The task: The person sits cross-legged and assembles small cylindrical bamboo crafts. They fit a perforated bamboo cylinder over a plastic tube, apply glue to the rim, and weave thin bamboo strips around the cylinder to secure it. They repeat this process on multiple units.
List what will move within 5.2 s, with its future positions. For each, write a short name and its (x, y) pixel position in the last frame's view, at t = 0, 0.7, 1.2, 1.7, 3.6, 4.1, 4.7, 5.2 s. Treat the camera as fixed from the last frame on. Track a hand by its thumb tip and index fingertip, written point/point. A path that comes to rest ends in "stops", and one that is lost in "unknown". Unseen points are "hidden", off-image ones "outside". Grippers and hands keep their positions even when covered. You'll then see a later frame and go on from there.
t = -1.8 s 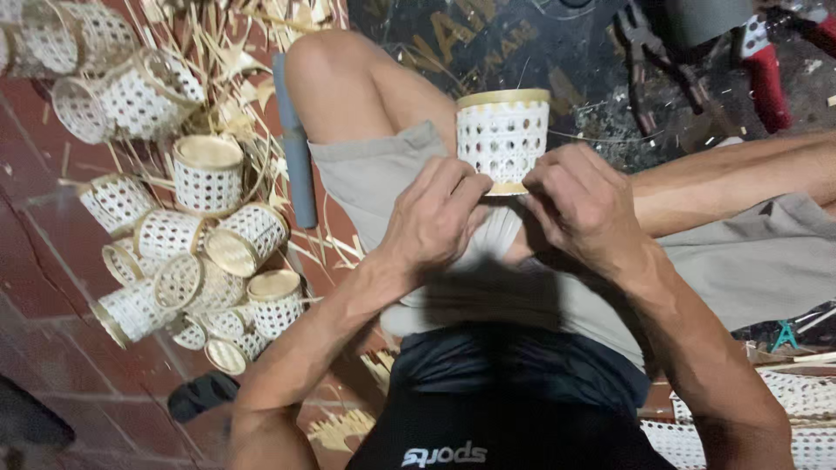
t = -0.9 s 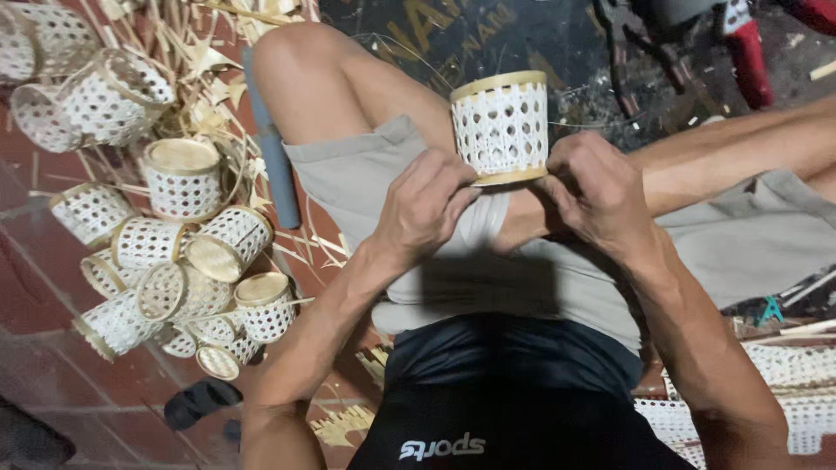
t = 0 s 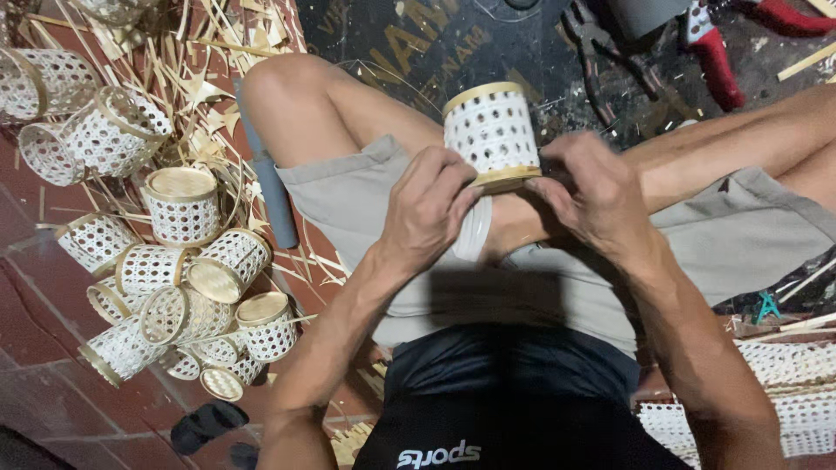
perforated bamboo basket with woven base: (492, 136) (519, 127) (519, 119) (524, 102) (458, 60) (519, 147) (533, 166) (560, 225)
glue bottle with red nozzle: hidden hidden hidden hidden hidden (663, 130) (650, 140) (610, 198)
left hand: (476, 188)/(472, 172) (485, 127)/(481, 110) (485, 121)/(481, 102) (496, 123)/(486, 75) (381, 84)/(426, 42) (443, 176)/(479, 145) (455, 195)/(492, 158) (497, 200)/(533, 190)
right hand: (528, 182)/(545, 157) (545, 106)/(552, 102) (569, 116)/(579, 102) (557, 111)/(568, 105) outside (646, 161)/(690, 89) (646, 186)/(670, 122) (628, 241)/(609, 153)

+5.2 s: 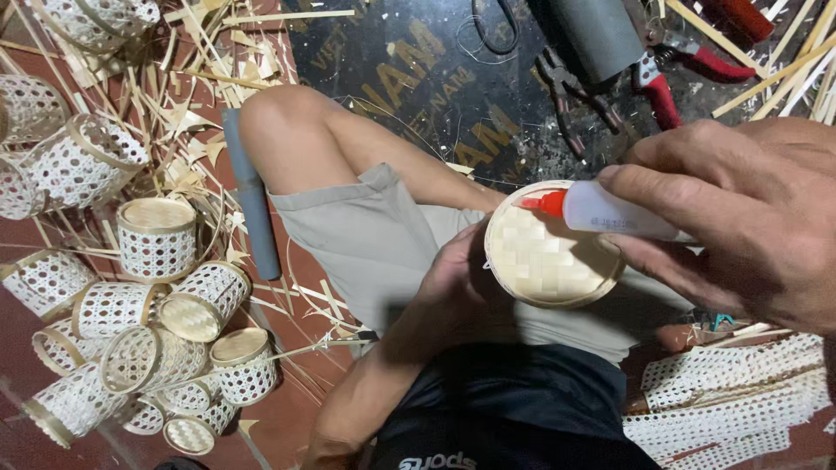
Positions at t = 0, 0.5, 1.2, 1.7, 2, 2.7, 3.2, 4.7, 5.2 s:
perforated bamboo basket with woven base: (551, 244) (532, 212) (517, 181) (513, 183) (513, 196) (486, 166) (487, 169) (489, 146) (527, 192)
glue bottle with red nozzle: (611, 210) (625, 240) (620, 269) (686, 228) (667, 222) (648, 221) (629, 226) (667, 212) (617, 199)
left hand: (492, 223)/(524, 213) (463, 200)/(485, 173) (432, 203)/(444, 160) (440, 199)/(449, 161) (460, 233)/(456, 198) (507, 232)/(485, 220) (509, 237)/(494, 227) (429, 170)/(457, 163) (505, 231)/(523, 203)
right hand: (629, 248)/(610, 171) (632, 280)/(619, 198) (641, 319)/(623, 242) (684, 246)/(690, 192) (674, 259)/(687, 206) (631, 245)/(689, 216) (617, 248)/(657, 224) (659, 226)/(709, 192) (604, 207)/(648, 188)

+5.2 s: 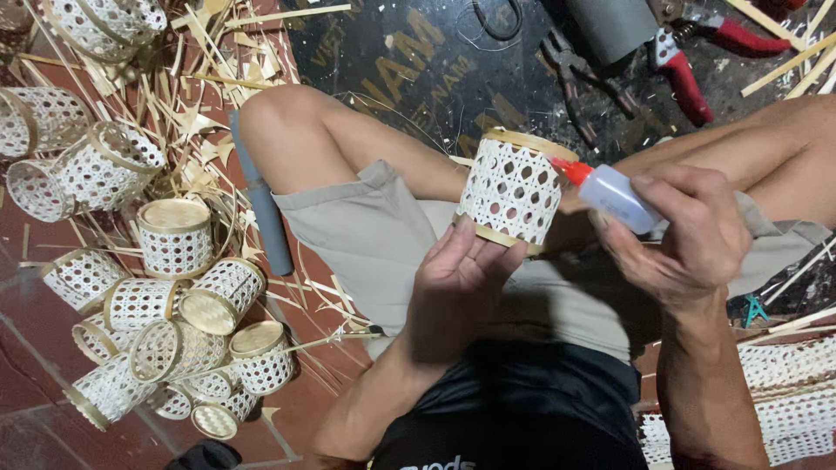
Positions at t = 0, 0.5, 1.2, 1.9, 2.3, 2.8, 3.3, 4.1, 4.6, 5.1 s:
perforated bamboo basket with woven base: (515, 189) (511, 190) (501, 182) (308, 81) outside (54, 223) (114, 240) (116, 265) stops
glue bottle with red nozzle: (614, 195) (605, 189) (630, 184) (668, 63) (658, 43) (638, 33) (669, 5) outside outside outside
left hand: (491, 231)/(512, 201) (468, 219)/(504, 197) (439, 214)/(470, 196) (258, 146)/(275, 103) (23, 211)/(26, 210) (77, 238)/(59, 223) (138, 265)/(125, 260) (262, 99)/(249, 85) (70, 133)/(71, 131) (20, 68)/(4, 64)
right hand: (601, 203)/(646, 183) (594, 201)/(631, 175) (610, 191)/(654, 168) (692, 84)/(680, 57) (688, 30)/(668, 39) (669, 23)/(657, 21) (695, 6)/outside outside unknown

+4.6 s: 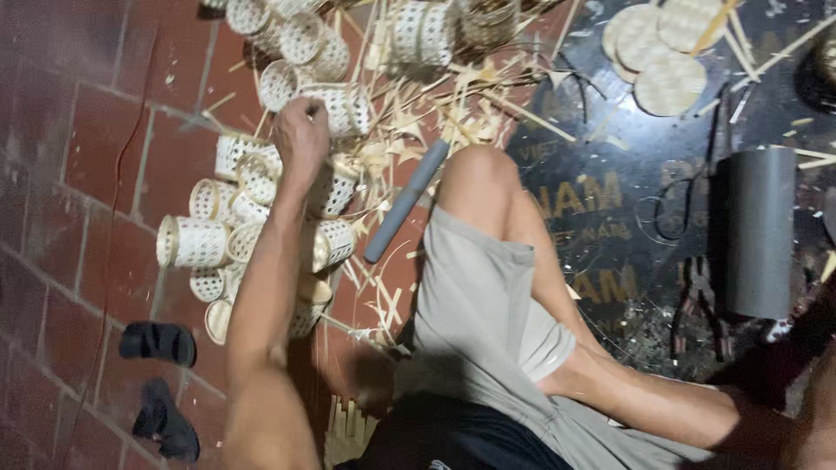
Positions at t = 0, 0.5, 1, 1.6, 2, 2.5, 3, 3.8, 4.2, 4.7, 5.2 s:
open perforated bamboo cylinder: (418, 33) (418, 33) (407, 49) (629, 303) (612, 300) (614, 307) (627, 308) stops
wide gray plastic tube: (759, 232) (759, 232) (805, 264) (825, 353) stops
dark metal pliers: (699, 303) (699, 303) (699, 303) (686, 318) hidden hidden hidden hidden hidden hidden hidden
left hand: (321, 102)/(321, 100) (339, 58)/(331, 47) (404, 49)/(402, 36) (588, 330)/(608, 322) (598, 282)/(601, 274) (596, 293)/(599, 274) (595, 306)/(598, 285) (640, 283)/(663, 279) (651, 281)/(643, 281) (653, 283)/(641, 281) (605, 311)/(608, 279)

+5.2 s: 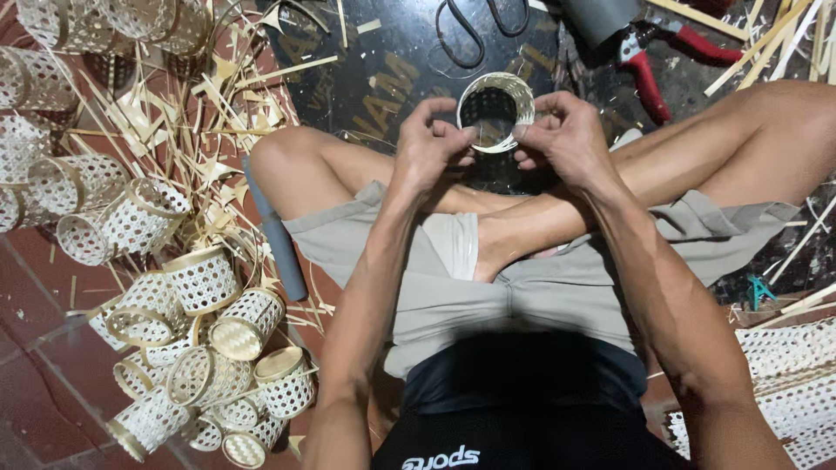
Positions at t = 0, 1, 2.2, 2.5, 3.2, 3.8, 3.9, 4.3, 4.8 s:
open perforated bamboo cylinder: (496, 112) (477, 126) (471, 102) stops
wide gray plastic tube: (598, 17) (598, 17) outside outside (512, 105) (472, 246) (513, 286) (486, 188) (464, 158)
long thin bamboo strip: hidden hidden outside outside (734, 128) (484, 293) (477, 334) (405, 191) (476, 178)
left hand: (472, 132)/(457, 107) (488, 102)/(506, 95) outside outside (494, 126)/(496, 58) (423, 265)/(509, 195) (444, 283)/(532, 218) (468, 237)/(458, 173) (468, 202)/(430, 127)
right hand: (521, 130)/(529, 112) outside outside outside (618, 119)/(615, 121) (588, 138)/(541, 133) (524, 179)/(482, 173) (570, 84)/(546, 100) (542, 196)/(541, 200)

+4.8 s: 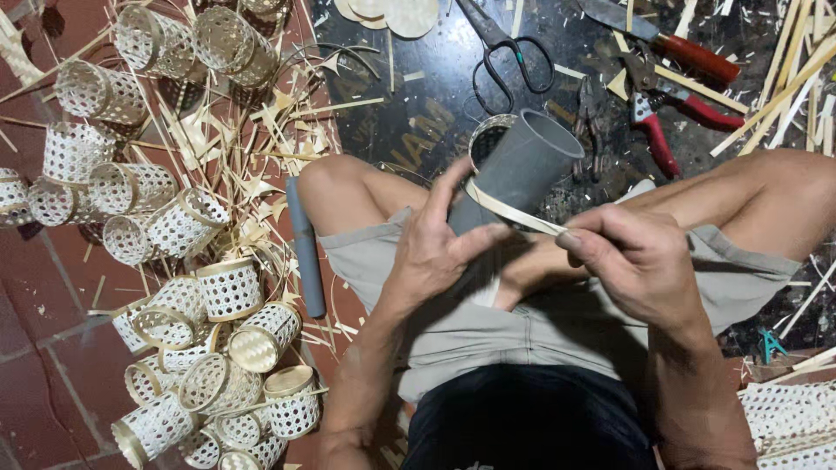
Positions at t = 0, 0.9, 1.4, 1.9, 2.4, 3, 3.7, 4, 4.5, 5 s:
wide gray plastic tube: (509, 189) (503, 290) (362, 288) (256, 207) (267, 205) stops
long thin bamboo strip: (509, 213) (478, 305) (393, 296) (572, 199) (539, 202) (540, 274) (493, 312) (488, 299) (417, 257) (465, 261)
left hand: (501, 233)/(470, 165) (483, 270)/(542, 282) (328, 280)/(376, 264) (273, 201)/(230, 190) (388, 251)/(378, 217) (505, 354)/(504, 342) (486, 391)/(490, 380) (475, 353)/(482, 351) (406, 267)/(422, 251) (492, 173)/(509, 163)
right hand: (569, 232)/(568, 236) (507, 308)/(509, 181) (413, 306)/(409, 265) (565, 201)/(549, 188) (553, 188)/(535, 170) (607, 148)/(585, 152) (529, 207)/(519, 208) (490, 242)/(504, 244) (512, 211)/(508, 192) (495, 127)/(499, 133)

